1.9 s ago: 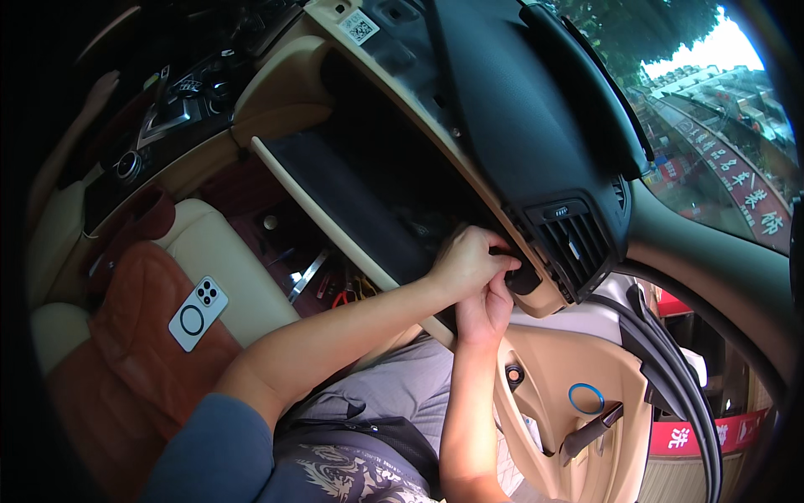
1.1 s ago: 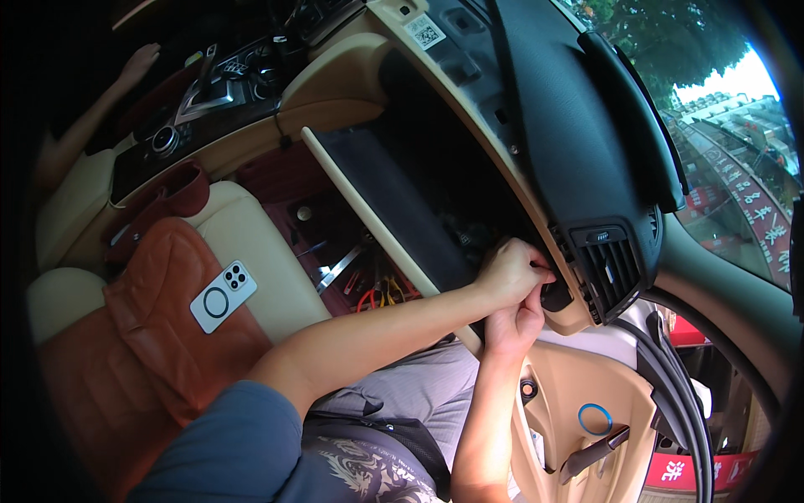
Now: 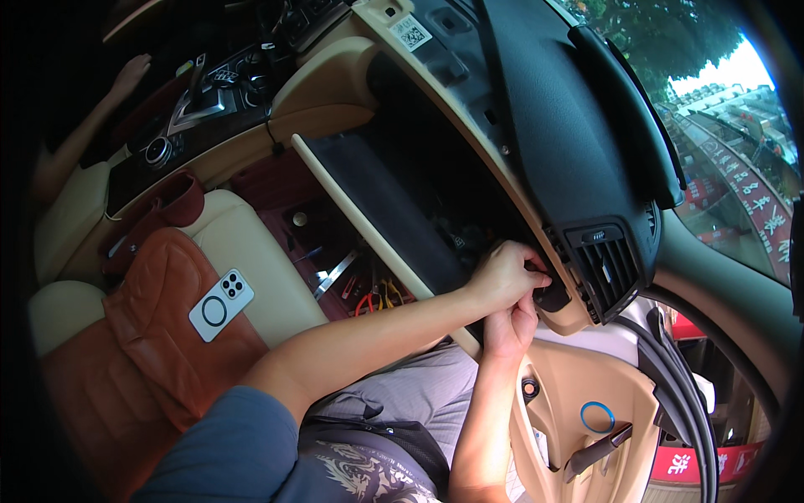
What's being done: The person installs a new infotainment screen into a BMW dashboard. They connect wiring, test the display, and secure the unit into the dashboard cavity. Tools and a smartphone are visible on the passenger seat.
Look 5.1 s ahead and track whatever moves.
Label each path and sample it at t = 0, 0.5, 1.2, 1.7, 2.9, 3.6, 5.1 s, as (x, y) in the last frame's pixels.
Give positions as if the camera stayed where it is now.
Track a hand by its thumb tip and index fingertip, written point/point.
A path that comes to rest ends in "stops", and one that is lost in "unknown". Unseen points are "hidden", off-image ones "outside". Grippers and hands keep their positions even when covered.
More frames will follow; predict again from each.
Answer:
small metal socket bit: hidden hidden hidden hidden (493, 334) (448, 312) hidden
left hand: (542, 278)/(536, 269) (544, 276)/(540, 270) (542, 273)/(538, 268) (544, 272)/(539, 268) (413, 229)/(402, 235) (399, 318)/(394, 301) (419, 83)/(427, 78)
right hand: (535, 282)/(534, 265) (539, 282)/(538, 264) (535, 281)/(535, 265) (533, 282)/(528, 264) (505, 329)/(511, 292) (457, 303)/(463, 274) (515, 159)/(505, 91)

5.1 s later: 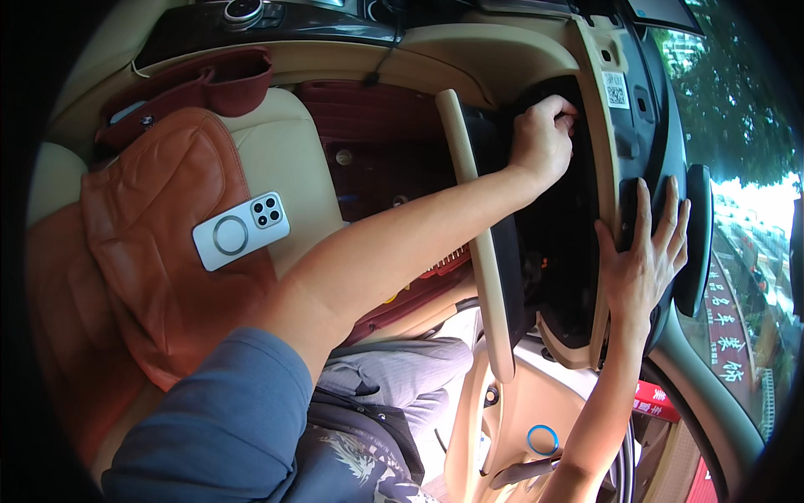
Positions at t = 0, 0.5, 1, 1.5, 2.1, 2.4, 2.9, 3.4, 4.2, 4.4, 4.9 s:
left hand: (569, 114)/(574, 112) (567, 122)/(571, 117) (554, 102)/(548, 100) (550, 95)/(549, 106) (555, 101)/(554, 117) (553, 100)/(551, 112) (544, 98)/(548, 121) (545, 100)/(545, 117) (546, 96)/(550, 124) (558, 111)/(557, 118) (559, 104)/(568, 120)

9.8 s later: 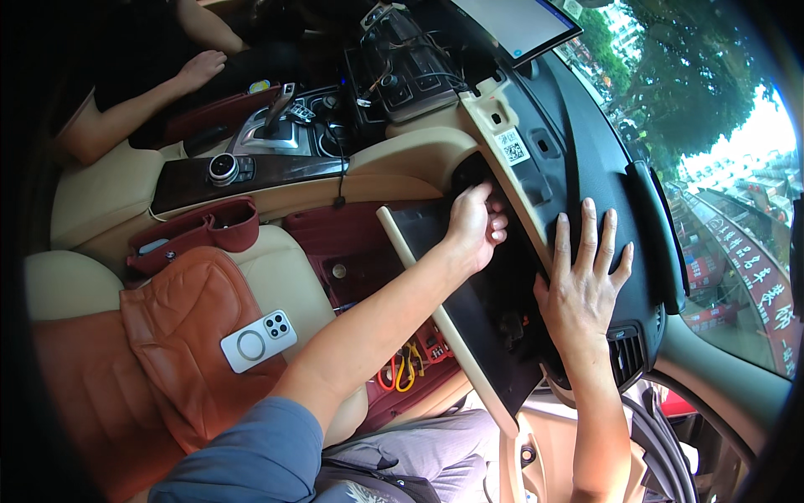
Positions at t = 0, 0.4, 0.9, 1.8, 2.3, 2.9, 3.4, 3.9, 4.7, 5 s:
black cable with rectangular module: (339, 201) (339, 201) (339, 201) (339, 201) (339, 201) (339, 201) (339, 201) (340, 208) (343, 224) (353, 266)
left hand: (489, 182)/(491, 194) (489, 181)/(493, 195) (488, 180)/(493, 196) (485, 181)/(493, 186) (434, 307)/(430, 302) (354, 285)/(358, 289) (372, 286)/(379, 280) (377, 261)/(384, 257) (339, 242)/(369, 234) (347, 283)/(348, 271)
right hand: (556, 274)/(565, 220) (562, 269)/(565, 221) (560, 273)/(565, 222) (560, 265)/(563, 223) (557, 277)/(567, 222) (561, 276)/(566, 223) (532, 256)/(543, 194) (352, 158)/(358, 159) (438, 253)/(444, 260) (418, 251)/(426, 256)

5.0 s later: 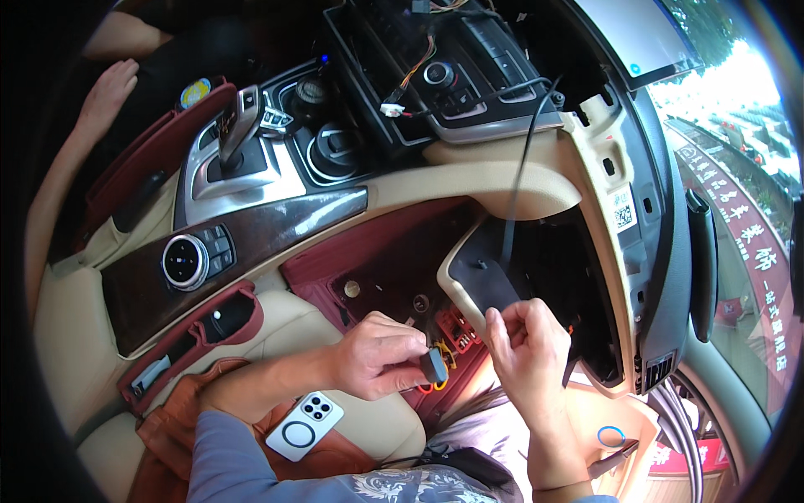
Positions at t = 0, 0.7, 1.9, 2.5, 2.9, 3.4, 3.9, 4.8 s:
beige glove box with black lining: (540, 289) (540, 289) (540, 289) (540, 289) (540, 289) (540, 289) (544, 291) (524, 287)
black cable with rectangular module: (433, 366) (443, 374) (477, 347) (471, 348) (465, 349) (449, 283) (420, 264) (371, 232)
left hand: (427, 382)/(424, 367) (435, 388)/(411, 370) (416, 346)/(412, 330) (409, 340)/(414, 330) (409, 337)/(407, 324) (384, 272)/(392, 264) (385, 284)/(399, 269) (389, 306)/(398, 291)
right hand: (493, 317)/(505, 323) (426, 380)/(433, 353) (464, 359)/(472, 318) (460, 363)/(460, 332) (465, 369)/(459, 344) (552, 376)/(560, 358) (591, 368)/(617, 345) (611, 354)/(621, 346)

